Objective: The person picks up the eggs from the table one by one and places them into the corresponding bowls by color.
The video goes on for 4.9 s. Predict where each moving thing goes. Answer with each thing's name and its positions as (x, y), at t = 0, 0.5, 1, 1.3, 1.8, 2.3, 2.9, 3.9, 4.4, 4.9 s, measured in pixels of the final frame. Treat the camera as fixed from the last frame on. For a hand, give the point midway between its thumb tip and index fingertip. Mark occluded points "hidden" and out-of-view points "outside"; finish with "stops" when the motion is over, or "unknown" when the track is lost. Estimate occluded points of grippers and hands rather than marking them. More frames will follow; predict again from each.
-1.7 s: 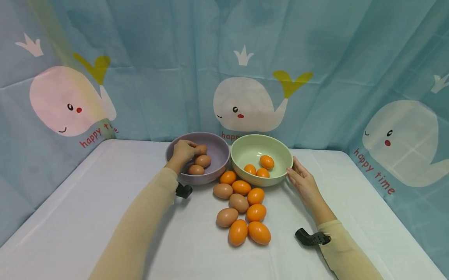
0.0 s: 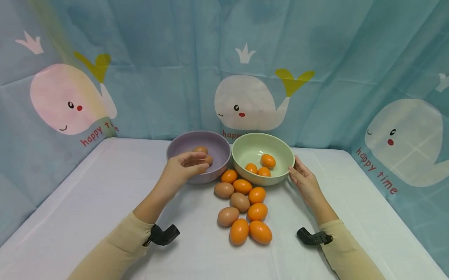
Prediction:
brown egg: (228, 216) (228, 216) (228, 216) (228, 216) (228, 216) (228, 217) (228, 217) (220, 180) (216, 160) (216, 148)
left hand: (203, 161) (207, 179) (217, 194) (219, 201) (225, 211) (224, 214) (224, 215) (215, 177) (210, 157) (211, 145)

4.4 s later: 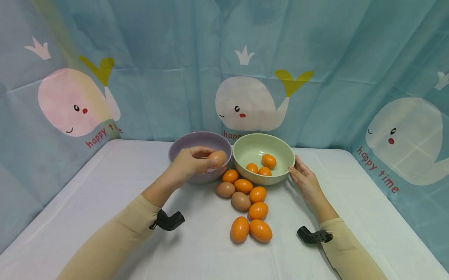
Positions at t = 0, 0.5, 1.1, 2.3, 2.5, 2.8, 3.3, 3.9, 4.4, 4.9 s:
brown egg: (217, 159) (217, 148) (220, 144) (216, 148) (216, 151) (215, 152) (216, 154) stops
left hand: (211, 157) (212, 145) (215, 141) (212, 147) (212, 149) (212, 151) (213, 153) (213, 145) (217, 158) (218, 177)

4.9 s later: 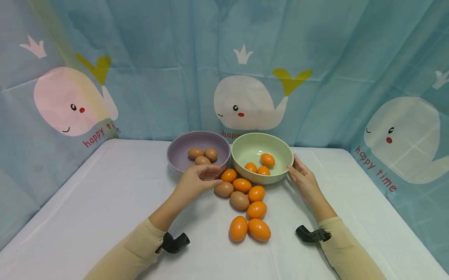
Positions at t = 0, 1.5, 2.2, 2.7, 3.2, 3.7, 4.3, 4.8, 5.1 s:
brown egg: (224, 189) (224, 189) (225, 189) (226, 189) (226, 191) (223, 179) (208, 158) (199, 147) (196, 141)
left hand: (217, 177) (217, 191) (219, 191) (221, 190) (220, 192) (217, 181) (202, 160) (192, 148) (189, 142)

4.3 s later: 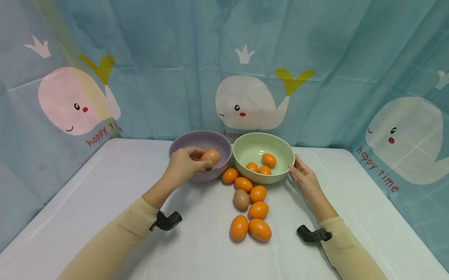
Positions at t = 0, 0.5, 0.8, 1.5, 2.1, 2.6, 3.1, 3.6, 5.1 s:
brown egg: (210, 157) (201, 146) (197, 141) (195, 139) (195, 144) (196, 146) (195, 148) hidden (195, 149)
left hand: (204, 159) (194, 147) (191, 141) (189, 140) (189, 144) (188, 146) (187, 148) (195, 141) (237, 191)

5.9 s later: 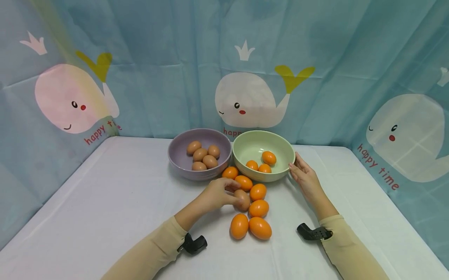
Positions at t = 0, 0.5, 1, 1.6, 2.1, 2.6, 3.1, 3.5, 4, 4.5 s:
brown egg: (241, 201) (240, 202) (239, 202) (237, 196) (223, 180) (211, 165) (200, 154) (192, 152) (191, 155) (194, 158)
left hand: (238, 196) (237, 199) (238, 202) (234, 195) (220, 179) (207, 163) (197, 151) (188, 149) (187, 153) (190, 155)

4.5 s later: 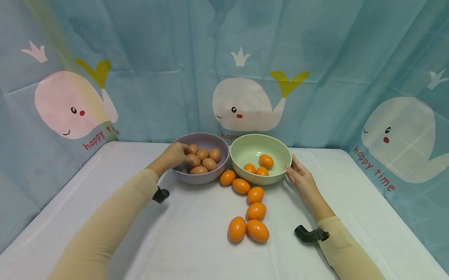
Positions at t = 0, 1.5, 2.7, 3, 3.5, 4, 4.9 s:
left hand: (188, 158) (164, 143) (160, 155) stops
right hand: (286, 161) (287, 161) (286, 160) (287, 161) (283, 175) (268, 193) (255, 210)

